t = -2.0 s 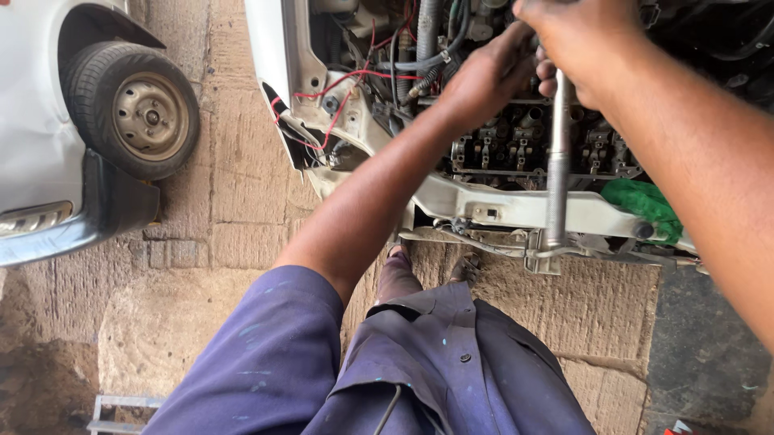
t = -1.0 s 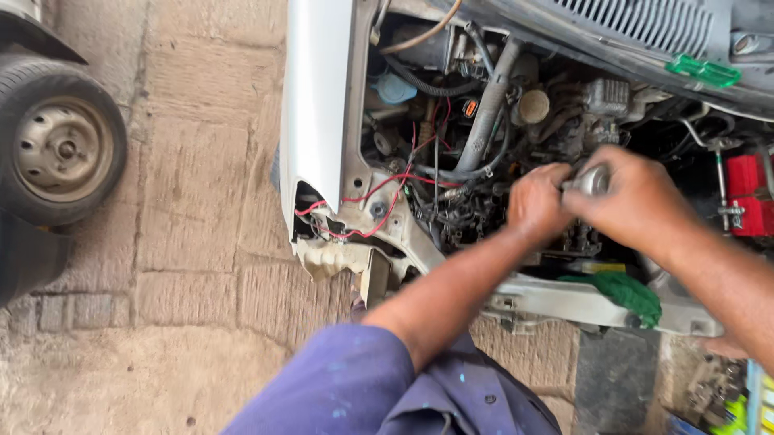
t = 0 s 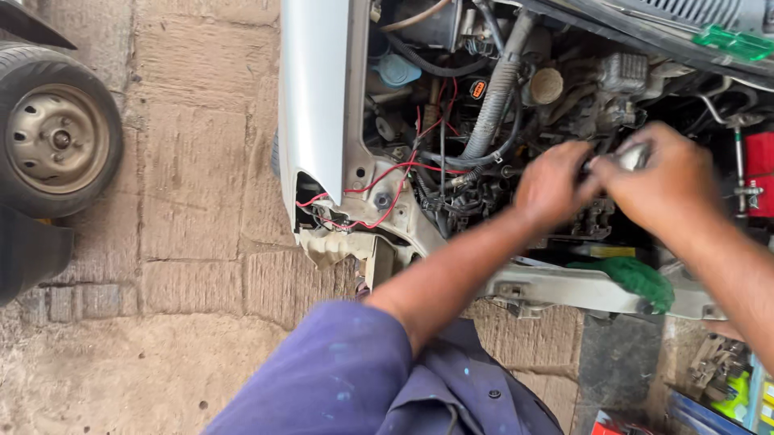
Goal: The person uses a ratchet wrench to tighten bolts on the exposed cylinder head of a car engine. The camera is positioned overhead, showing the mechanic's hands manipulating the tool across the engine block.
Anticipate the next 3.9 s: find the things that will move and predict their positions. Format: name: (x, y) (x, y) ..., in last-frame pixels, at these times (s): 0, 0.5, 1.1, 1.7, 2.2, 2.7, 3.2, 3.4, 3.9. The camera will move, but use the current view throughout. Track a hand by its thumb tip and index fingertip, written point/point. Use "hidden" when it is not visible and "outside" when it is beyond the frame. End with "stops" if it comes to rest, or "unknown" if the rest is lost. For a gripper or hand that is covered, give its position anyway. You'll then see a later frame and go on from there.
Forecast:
long steel ratchet wrench with socket extension: (633, 158) (606, 162) (609, 170) (611, 167) (605, 188) (635, 157) (630, 184) (608, 201) (597, 197)
left hand: (599, 187)/(590, 166) (592, 191)/(583, 165) (589, 188)/(576, 159) (586, 189)/(584, 164) (582, 190)/(585, 173) (593, 191)/(587, 161) (598, 193)/(579, 166) (589, 208)/(586, 188) (572, 204)/(573, 181)
right hand: (597, 173)/(617, 168) (583, 180)/(602, 173) (586, 177)/(612, 163) (590, 186)/(614, 169) (589, 186)/(614, 161) (587, 170)/(619, 159) (589, 169)/(612, 161) (595, 204)/(614, 178) (585, 200)/(604, 169)

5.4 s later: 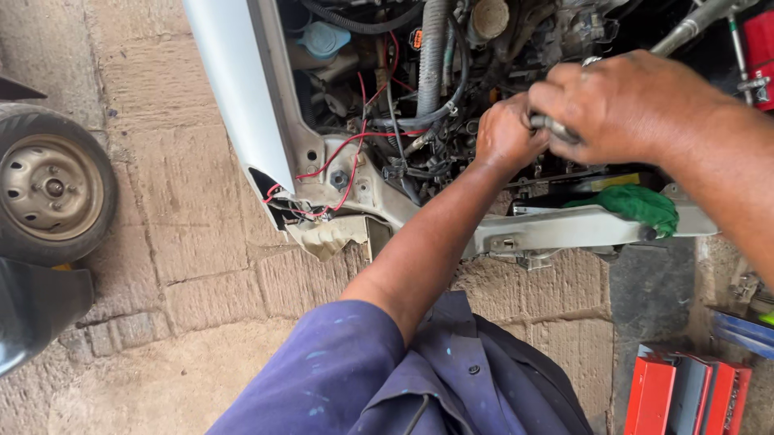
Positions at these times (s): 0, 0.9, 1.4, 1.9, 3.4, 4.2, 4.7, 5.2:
long steel ratchet wrench with socket extension: (556, 127) (548, 91) (550, 114) (605, 42) (602, 57) (641, 68) (668, 57) (661, 65)
left hand: (548, 127)/(543, 107) (518, 120)/(515, 119) (514, 134)/(510, 121) (569, 109)/(557, 83) (551, 112)/(546, 93) (606, 116)/(604, 83) (615, 107)/(602, 64) (639, 94)/(621, 77)
right hand: (554, 138)/(555, 97) (508, 113)/(524, 106) (519, 131)/(541, 114) (576, 104)/(619, 52) (595, 86)/(603, 74) (624, 112)/(644, 73) (630, 75)/(641, 72) (633, 90)/(646, 77)

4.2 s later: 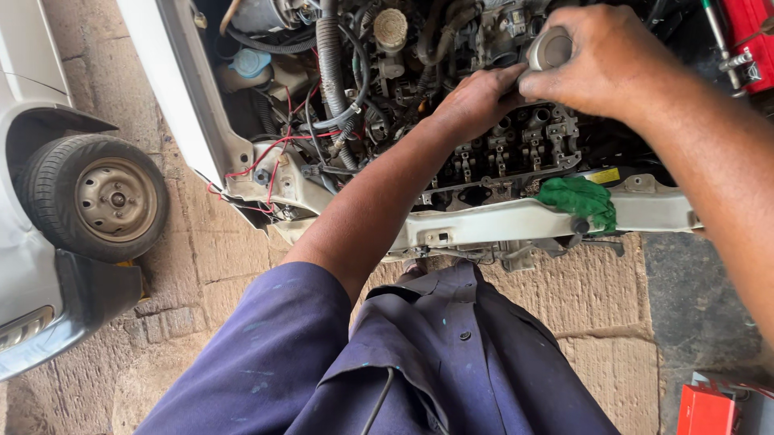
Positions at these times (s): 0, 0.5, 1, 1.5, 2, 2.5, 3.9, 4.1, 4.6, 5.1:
long steel ratchet wrench with socket extension: (551, 50) (579, 35) (588, 45) (586, 62) (595, 95) (590, 65) (584, 77) (568, 76) (587, 85) (556, 86)
left hand: (534, 100)/(534, 69) (551, 92)/(535, 52) (579, 77)/(564, 63) (575, 87)/(578, 64) (576, 102)/(585, 75) (575, 101)/(580, 78) (555, 120)/(557, 116) (544, 116)/(554, 89) (556, 119)/(574, 67) (538, 86)/(532, 68)
right hand: (528, 93)/(547, 53) (522, 57)/(544, 53) (552, 72)/(569, 58) (549, 78)/(559, 52) (576, 103)/(578, 70) (539, 83)/(564, 62) (534, 104)/(562, 76) (519, 110)/(538, 81) (546, 120)/(573, 111) (562, 115)/(600, 75)

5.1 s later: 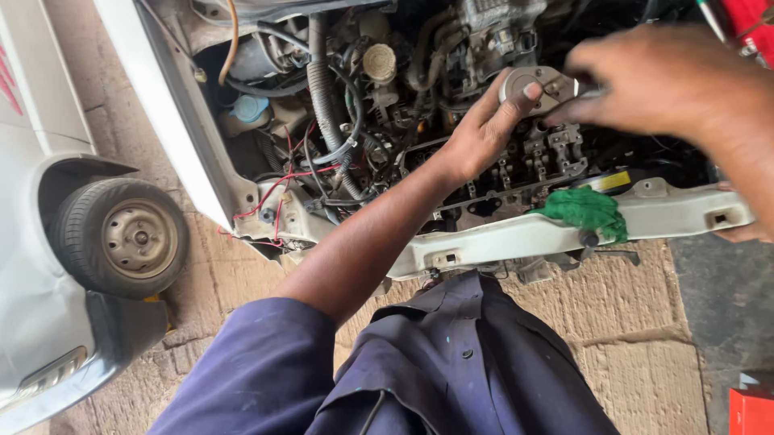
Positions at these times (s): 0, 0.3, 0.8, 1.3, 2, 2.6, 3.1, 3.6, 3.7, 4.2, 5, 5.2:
long steel ratchet wrench with socket extension: (547, 92) (546, 127) (549, 97) (556, 78) (544, 112) (543, 113) (535, 119) (526, 118) (536, 122) (547, 103) (545, 134) (543, 114)
left hand: (525, 97)/(522, 74) (521, 94)/(527, 61) (526, 95)/(514, 65) (542, 85)/(529, 66) (552, 97)/(549, 79) (558, 90)/(561, 81) (549, 89)/(547, 66) (544, 104)/(545, 107) (543, 108)/(545, 104) (546, 98)/(539, 92) (549, 104)/(550, 92) (547, 101)/(553, 103)
right hand: (556, 122)/(592, 75) (539, 158)/(548, 166) (573, 132)/(613, 115) (571, 133)/(590, 114) (539, 148)/(548, 133) (505, 146)/(509, 139) (504, 152)/(505, 131) (510, 161)/(529, 141) (542, 147)/(560, 115) (545, 139)/(571, 107) (500, 149)/(525, 131) (556, 147)/(574, 110)

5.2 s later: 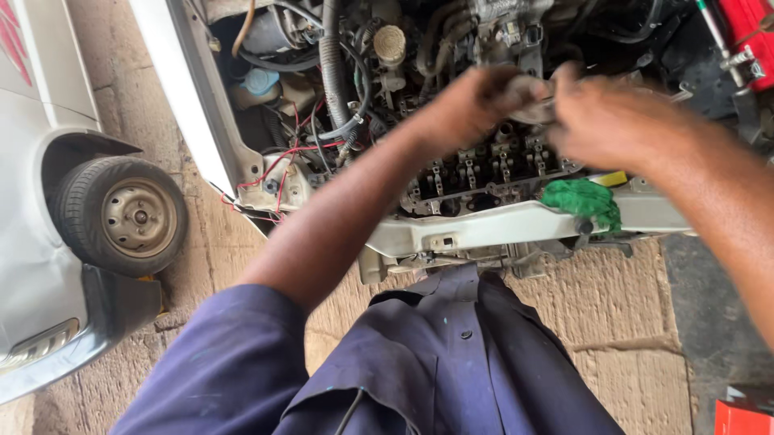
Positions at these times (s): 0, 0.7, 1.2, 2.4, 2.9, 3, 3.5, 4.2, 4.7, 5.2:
long steel ratchet wrench with socket extension: (535, 104) (535, 94) (549, 88) (555, 113) (553, 102) (548, 116) (542, 96) (539, 126) (521, 121) (545, 114)
left hand: (538, 89)/(545, 94) (546, 79)/(543, 75) (545, 64)/(536, 68) (557, 108)/(555, 55) (552, 82)/(552, 67) (561, 92)/(563, 71) (534, 81)/(533, 71) (550, 105)/(558, 87) (528, 84)/(536, 66) (533, 63)/(544, 60)
right hand: (546, 138)/(566, 103) (541, 130)/(559, 93) (545, 119)/(580, 112) (514, 143)/(523, 152) (549, 139)/(561, 142) (519, 159)/(528, 164) (550, 131)/(560, 128) (487, 162)/(490, 155) (487, 162)/(488, 161) (561, 150)/(572, 151)

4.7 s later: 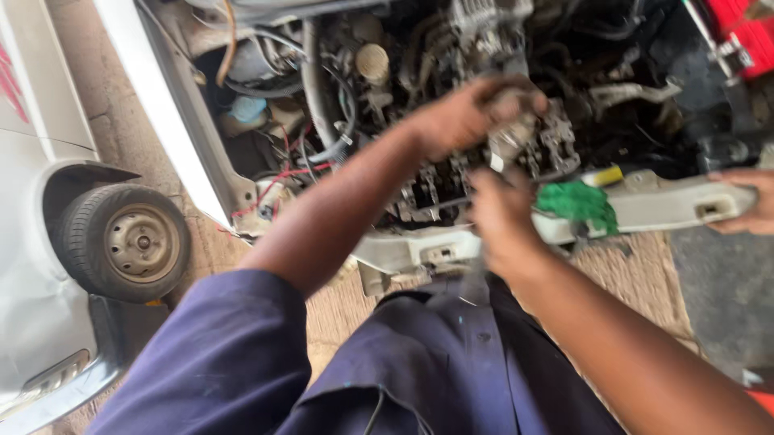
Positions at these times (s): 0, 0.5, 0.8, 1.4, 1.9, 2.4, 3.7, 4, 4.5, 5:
long steel ratchet wrench with socket extension: (512, 129) (536, 121) (506, 125) (516, 118) (481, 123) (513, 141) (621, 92) (630, 108) (670, 116) (617, 143)
left hand: (515, 94)/(524, 74) (520, 72)/(532, 66) (510, 58)/(519, 103) (474, 47)/(509, 104) (466, 93)/(474, 84) (501, 150)/(502, 125) (605, 119)/(597, 102) (600, 130)/(589, 102) (630, 123)/(619, 107) (585, 127)/(568, 135)
right hand: (480, 172)/(481, 170) (553, 158)/(565, 158) (499, 174)/(508, 198) (544, 152)/(566, 133) (481, 158)/(496, 108) (502, 155)/(513, 121) (537, 162)/(537, 143) (572, 160)/(572, 142) (605, 183)/(602, 162) (579, 159)/(570, 138)

